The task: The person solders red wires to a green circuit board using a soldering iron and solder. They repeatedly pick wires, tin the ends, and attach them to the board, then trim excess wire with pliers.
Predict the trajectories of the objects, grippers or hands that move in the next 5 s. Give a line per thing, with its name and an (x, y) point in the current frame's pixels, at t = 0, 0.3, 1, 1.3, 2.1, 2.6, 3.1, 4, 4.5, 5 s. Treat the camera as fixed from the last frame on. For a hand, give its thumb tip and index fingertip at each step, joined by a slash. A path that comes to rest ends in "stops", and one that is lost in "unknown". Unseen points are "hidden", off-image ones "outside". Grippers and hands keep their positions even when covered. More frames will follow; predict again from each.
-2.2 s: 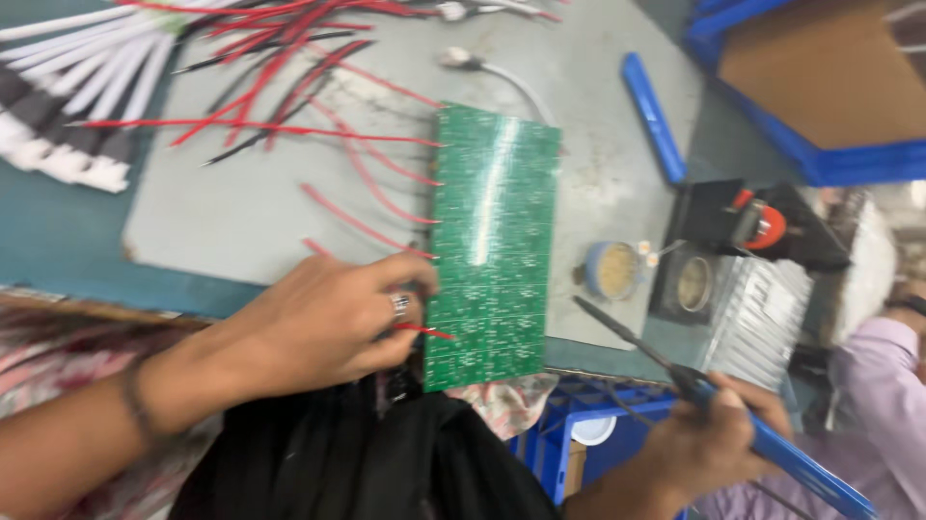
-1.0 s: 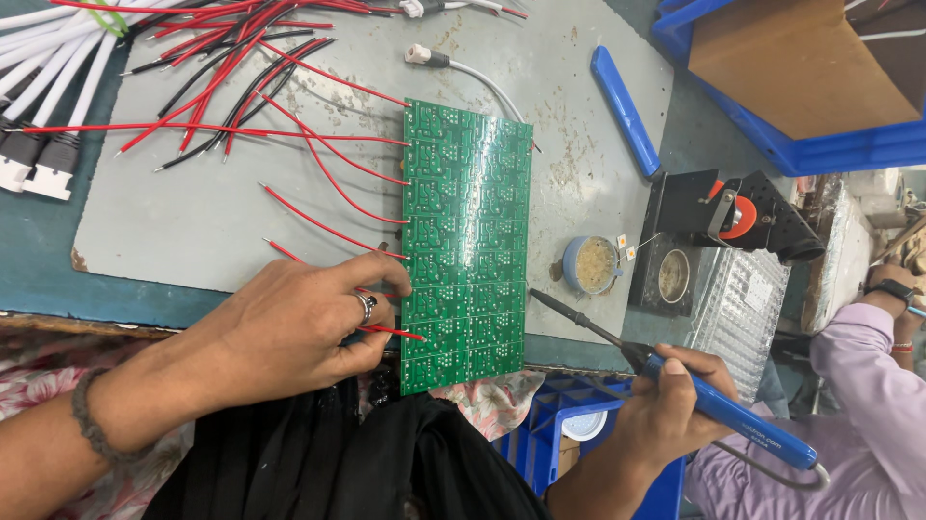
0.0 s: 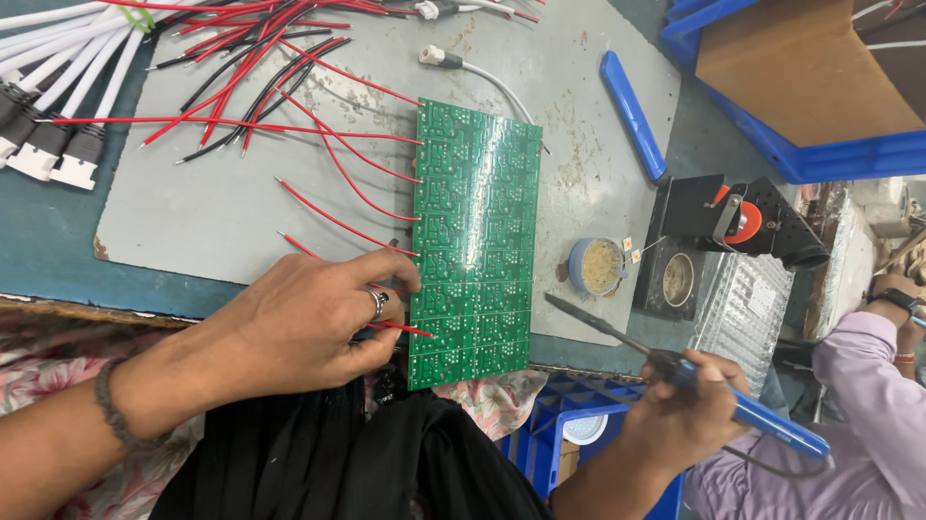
blue soldering iron: (683, 373) (692, 360) (668, 358) (668, 354) (696, 365) (626, 377) (605, 371) (608, 374) stops
red wire: (391, 326) (395, 326) (400, 331) (401, 333) (403, 330) (420, 328) stops
left hand: (388, 337)/(384, 325) (396, 340)/(394, 329) (396, 346)/(389, 328) (397, 344)/(383, 330) (401, 339)/(384, 325) (409, 339)/(370, 332) stops
right hand: (713, 375)/(688, 364) (721, 360)/(701, 354) (696, 356)/(680, 349) (693, 352)/(675, 345) (741, 368)/(711, 360) (658, 379)/(646, 368) (627, 362)/(636, 356) (630, 370)/(640, 361) (634, 377)/(647, 369) (642, 380)/(650, 374)

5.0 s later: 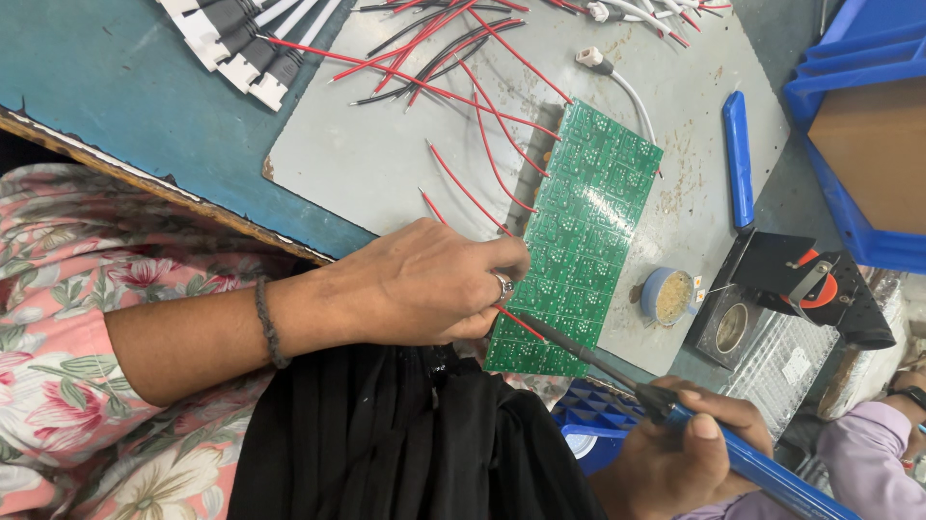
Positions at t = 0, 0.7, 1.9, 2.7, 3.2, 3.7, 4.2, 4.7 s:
blue soldering iron: (674, 413) (694, 433) (711, 455) (652, 446) (647, 444) (643, 441) (632, 449) (671, 446)
red wire: (505, 312) (505, 315) (501, 346) (503, 343) stops
left hand: (499, 318)/(458, 298) (496, 323)/(459, 306) (501, 358)/(512, 341) (491, 349)/(485, 338) (487, 348)/(475, 337) (488, 349)/(473, 337) (486, 342)/(473, 334) (488, 343)/(468, 331)
right hand: (711, 424)/(714, 420) (737, 447)/(738, 444) (735, 453)/(734, 469) (694, 458)/(674, 444) (684, 452)/(688, 435) (673, 451)/(680, 435) (657, 463)/(677, 448) (713, 465)/(731, 459)

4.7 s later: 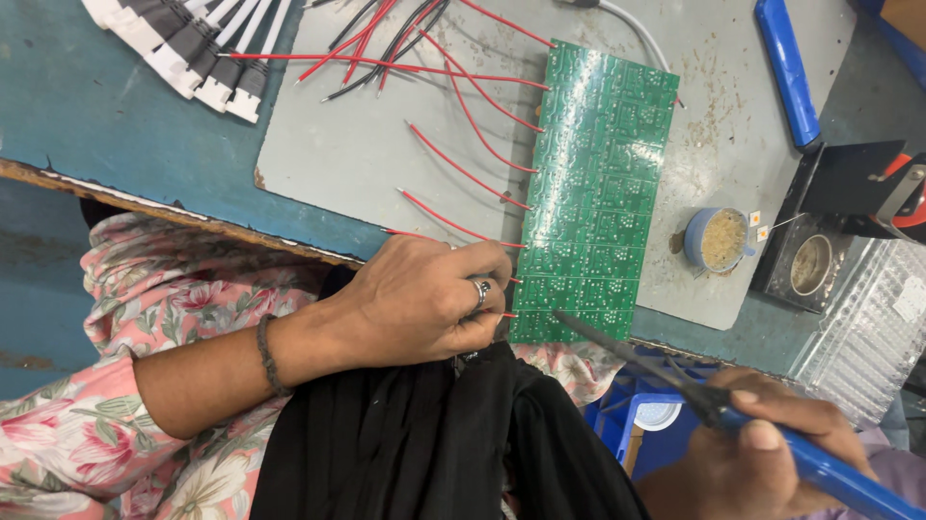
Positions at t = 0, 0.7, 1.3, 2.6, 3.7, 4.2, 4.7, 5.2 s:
blue soldering iron: (723, 413) (799, 365) (809, 381) (665, 411) (678, 411) (709, 363) (643, 345) (700, 362)
red wire: (506, 315) (503, 315) (505, 315) (497, 316) (495, 314) (496, 322) (502, 332) (451, 314)
left hand: (494, 323)/(472, 314) (493, 321)/(484, 314) (501, 325)/(494, 313) (483, 325)/(469, 315) (484, 323)/(467, 315) (487, 329)/(468, 320) (493, 342)/(481, 328) (432, 21)/(419, 7)
right hand: (774, 430)/(799, 422) (821, 358)/(804, 350) (836, 379)/(817, 368) (698, 419)/(701, 405) (717, 421)/(715, 407) (683, 405)/(716, 368) (577, 360)/(622, 357) (658, 380)/(688, 379)

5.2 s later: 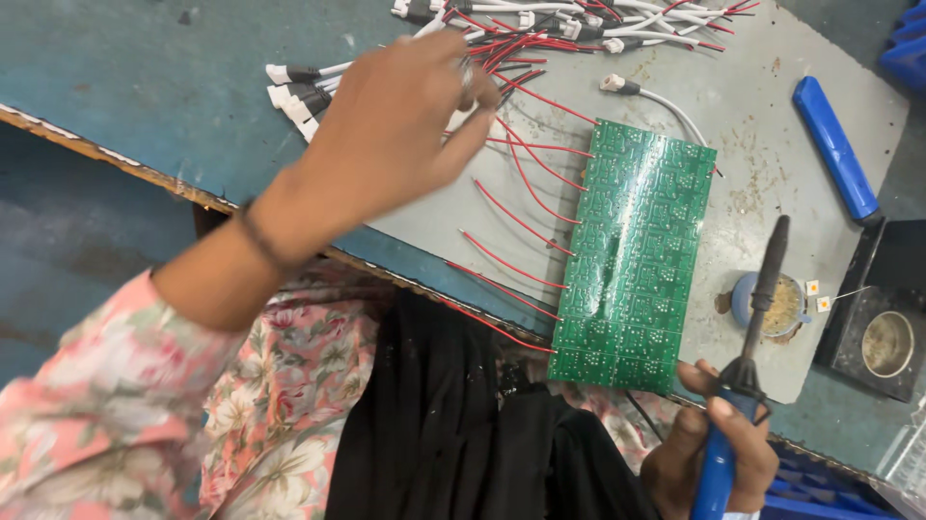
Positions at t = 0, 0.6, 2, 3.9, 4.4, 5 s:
blue soldering iron: (735, 397) (759, 404) (769, 408) (766, 408) (762, 395) (792, 403)
bunch of black wires: (509, 84) (521, 70) (480, 110) (470, 76) (488, 83) (537, 89)
left hand: (486, 122)/(479, 115) (485, 81)/(472, 71) (446, 32)/(461, 22) (538, 85)/(543, 71) (494, 100)/(508, 78) (547, 132)/(550, 107)
right hand: (694, 414)/(723, 413) (722, 425)/(743, 427) (729, 428)/(755, 424) (729, 422)/(757, 420) (722, 416)/(750, 412) (762, 417)/(791, 414)

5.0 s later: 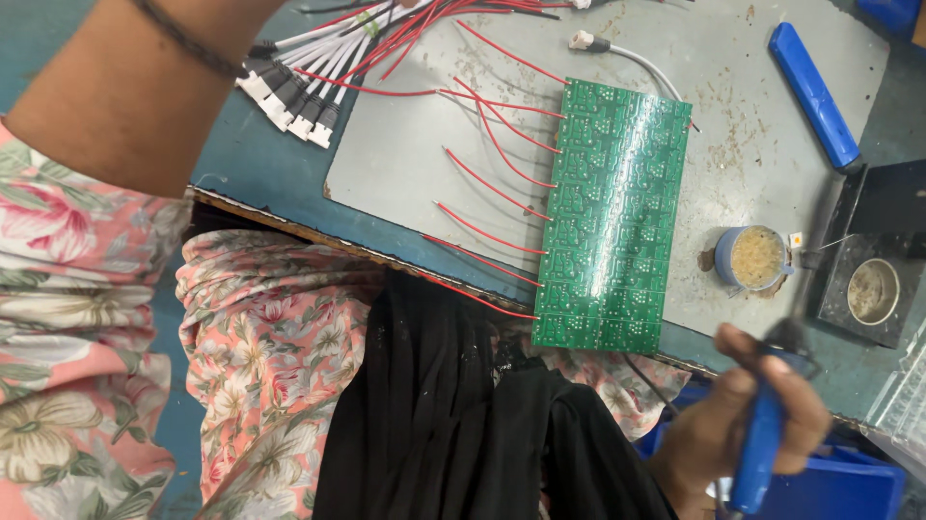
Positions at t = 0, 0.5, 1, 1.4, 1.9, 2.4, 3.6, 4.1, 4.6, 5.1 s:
blue soldering iron: (778, 361) outside outside hidden hidden hidden hidden outside stops
bunch of black wires: (496, 55) (546, 55) (584, 92) (627, 120) (836, 277) (817, 236) (717, 214) (669, 205) stops
left hand: (510, 100)/(513, 74) (591, 105)/(586, 90) (607, 89)/(616, 63) (632, 137)/(651, 121) (818, 294)/(857, 266) (803, 258)/(819, 228) (733, 237)/(740, 236) (693, 195)/(692, 208) (695, 203)/(696, 212) (687, 206)/(693, 212)
right hand: (748, 377)/(779, 373) outside outside outside (832, 365)/(856, 305) (705, 268)/(712, 280) (685, 275)/(693, 275) (587, 313)/(659, 250) (604, 284)/(641, 239) (599, 280)/(630, 241)

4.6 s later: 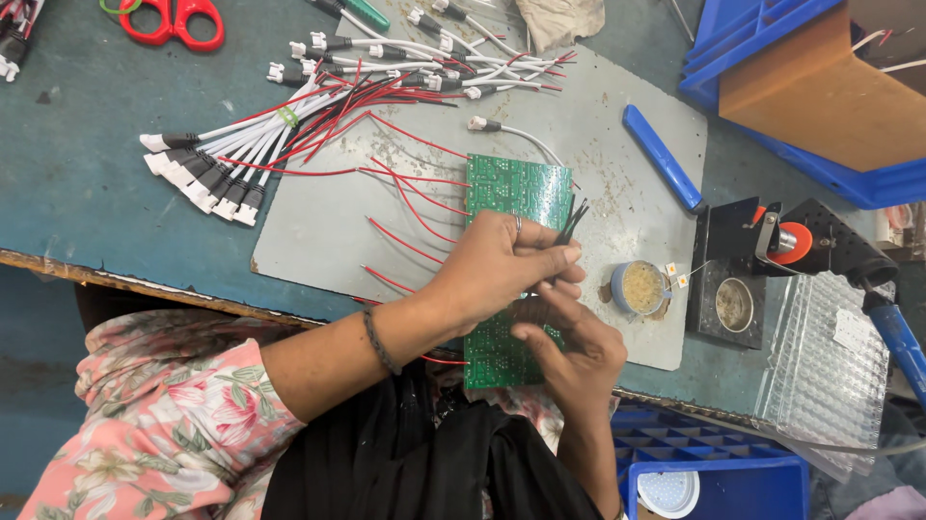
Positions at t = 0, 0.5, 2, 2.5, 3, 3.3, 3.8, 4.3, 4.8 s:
bunch of black wires: (558, 248) (557, 250) (543, 278) (540, 286) (536, 281) (534, 281) (544, 260) (552, 275) (552, 282)
left hand: (574, 252)/(577, 257) (569, 255)/(575, 257) (566, 252)/(578, 265) (567, 250)/(584, 260) (564, 246)/(581, 254) (564, 246)/(579, 250) (561, 262)/(568, 270) (570, 280)/(577, 279) (573, 287)/(578, 280)
right hand: (517, 328)/(540, 283) (512, 324)/(532, 287) (497, 342)/(509, 315) (494, 344)/(504, 322) (488, 340)/(496, 321) (485, 343)/(491, 327) (521, 352)/(531, 333) (575, 314)/(604, 262) (574, 315)/(589, 268)

